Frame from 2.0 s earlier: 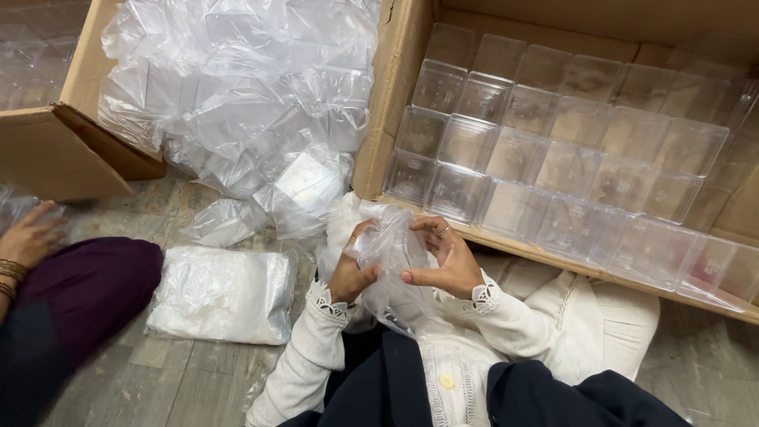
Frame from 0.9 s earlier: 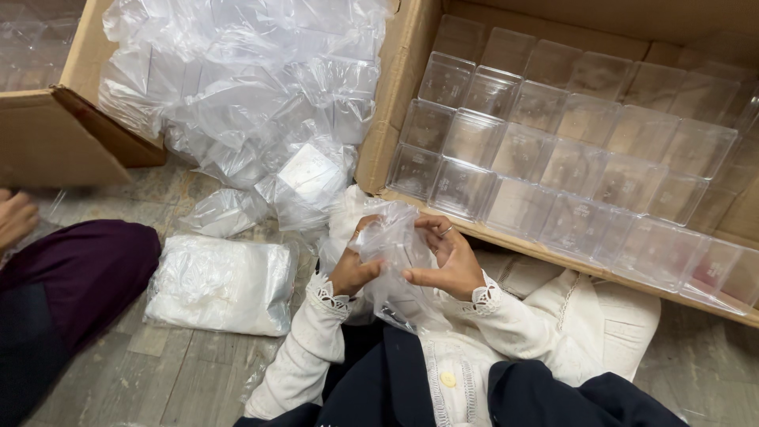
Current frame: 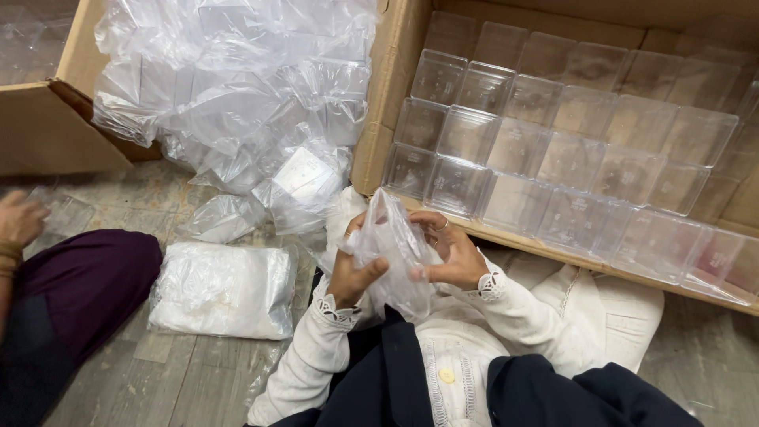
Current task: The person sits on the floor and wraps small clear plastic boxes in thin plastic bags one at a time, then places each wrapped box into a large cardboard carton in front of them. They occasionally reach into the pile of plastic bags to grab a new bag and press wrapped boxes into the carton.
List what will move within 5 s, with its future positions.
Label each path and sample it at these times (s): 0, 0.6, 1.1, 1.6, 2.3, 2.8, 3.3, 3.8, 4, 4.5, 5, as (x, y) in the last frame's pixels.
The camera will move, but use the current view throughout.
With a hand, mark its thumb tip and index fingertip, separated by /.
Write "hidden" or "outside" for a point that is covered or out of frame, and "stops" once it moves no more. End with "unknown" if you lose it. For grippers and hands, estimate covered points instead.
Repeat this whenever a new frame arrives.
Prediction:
clear plastic box: (398, 251) (390, 257) (387, 257) (373, 241) (273, 129) hidden hidden hidden hidden hidden hidden
thin clear plastic bag: (390, 251) (378, 250) (374, 246) (354, 239) (264, 116) (285, 110) stops
clear plastic box: (455, 187) (455, 187) (455, 187) (455, 187) (455, 187) (455, 187) (455, 187) (455, 187) (517, 203) (532, 234) (517, 245)
clear plastic lid: hidden hidden hidden hidden hidden hidden (580, 325) (563, 316) (571, 318) (563, 262) (523, 259)
thin clear plastic bag: hidden hidden hidden hidden hidden (304, 214) (340, 205) (415, 142) (422, 160) (444, 209) (465, 267)
left hand: (385, 268)/(375, 214) (398, 295)/(360, 223) (397, 287)/(364, 229) (353, 261)/(324, 228) (271, 113)/(256, 145) (346, 183)/(347, 181) (456, 184)/(433, 167) (497, 203)/(505, 166) (529, 208)/(515, 178) (522, 227)/(497, 212) (477, 256)/(478, 195)
right hand: (414, 277)/(409, 222) (393, 260)/(396, 225) (390, 264)/(399, 230) (380, 253)/(398, 217) (475, 277)/(478, 265) (474, 267)/(466, 249) (595, 337)/(580, 295) (541, 331)/(591, 304) (547, 337)/(590, 305) (536, 271)/(604, 226) (499, 298)/(532, 233)

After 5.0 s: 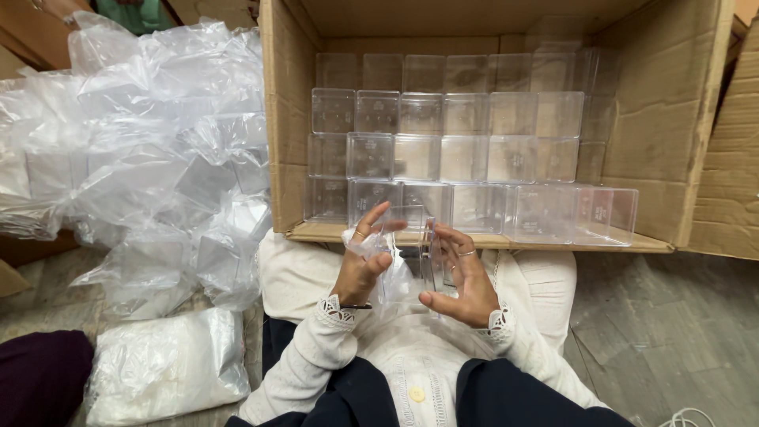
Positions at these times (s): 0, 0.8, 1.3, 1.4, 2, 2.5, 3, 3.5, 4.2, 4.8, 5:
clear plastic box: (407, 243) (401, 255) (406, 258) (400, 259) (401, 260) (410, 241) (422, 210) (422, 210) (422, 210) (399, 224) (378, 239)
clear plastic lid: (434, 254) (425, 254) (429, 261) (424, 261) (421, 263) (418, 243) (422, 206) (422, 206) (422, 206) (399, 220) (377, 236)
thin clear plastic bag: (385, 275) (397, 300) (390, 294) (387, 297) (390, 304) (387, 288) (384, 266) (402, 277) (397, 306) (353, 261) (343, 269)
left hand: (387, 262)/(386, 207) (388, 257)/(394, 228) (378, 264)/(388, 228) (389, 282)/(387, 229) (397, 278)/(384, 231) (381, 255)/(383, 237) (361, 222)/(382, 221) (401, 245)/(396, 252) (342, 266)/(359, 274) (351, 244)/(362, 236) (319, 247)/(330, 235)
right hand: (423, 296)/(438, 228) (417, 294)/(431, 232) (422, 304)/(425, 237) (420, 300)/(424, 240) (409, 298)/(422, 240) (434, 259)/(433, 225) (438, 202)/(453, 175) (430, 242)/(424, 241) (460, 263)/(457, 262) (429, 222)/(428, 214) (417, 221)/(410, 218)

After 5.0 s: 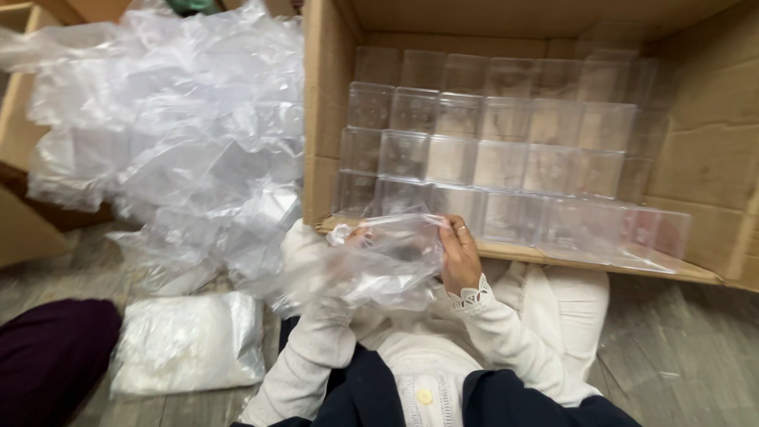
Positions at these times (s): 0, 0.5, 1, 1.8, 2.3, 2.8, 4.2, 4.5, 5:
clear plastic box: (406, 241) (366, 347) (254, 223) (260, 202) stops
clear plastic lid: (406, 237) hidden hidden (260, 200) stops
thin clear plastic bag: (368, 267) (365, 330) (258, 247) (252, 205) stops
thin clear plastic bag: hidden hidden hidden (392, 258) (448, 264) (484, 287) (560, 215) (513, 274) (437, 305)
clear plastic box: (584, 230) (584, 230) (584, 230) (584, 230) (584, 230) (584, 230) (543, 249) (525, 283) (441, 323)
left hand: (344, 242)/(356, 231) (333, 274)/(355, 270) (223, 205)/(228, 223) (370, 220)/(387, 216) (442, 255)/(443, 254) (475, 256)/(468, 253) (499, 222)/(504, 224) (478, 242)/(478, 249) (399, 276)/(411, 269)
right hand: (447, 226)/(439, 222) (372, 243)/(363, 248) (382, 227)/(382, 211) (410, 260)/(410, 256) (483, 252)/(478, 242) (505, 257)/(494, 259) (570, 259)/(566, 255) (566, 266)/(555, 259) (424, 203)/(424, 208)

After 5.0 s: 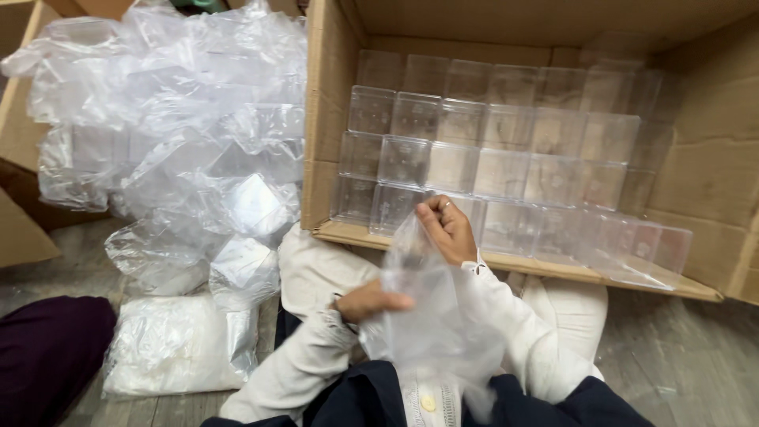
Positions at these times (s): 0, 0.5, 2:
thin clear plastic bag: (433, 314) (231, 118) (230, 111)
clear plastic box: (436, 332) (233, 118) (229, 114)
left hand: (396, 282)/(408, 276) (219, 79)/(231, 128) (433, 259)/(430, 249)
right hand: (423, 210)/(423, 214) (520, 243)/(547, 223) (466, 258)/(460, 261)

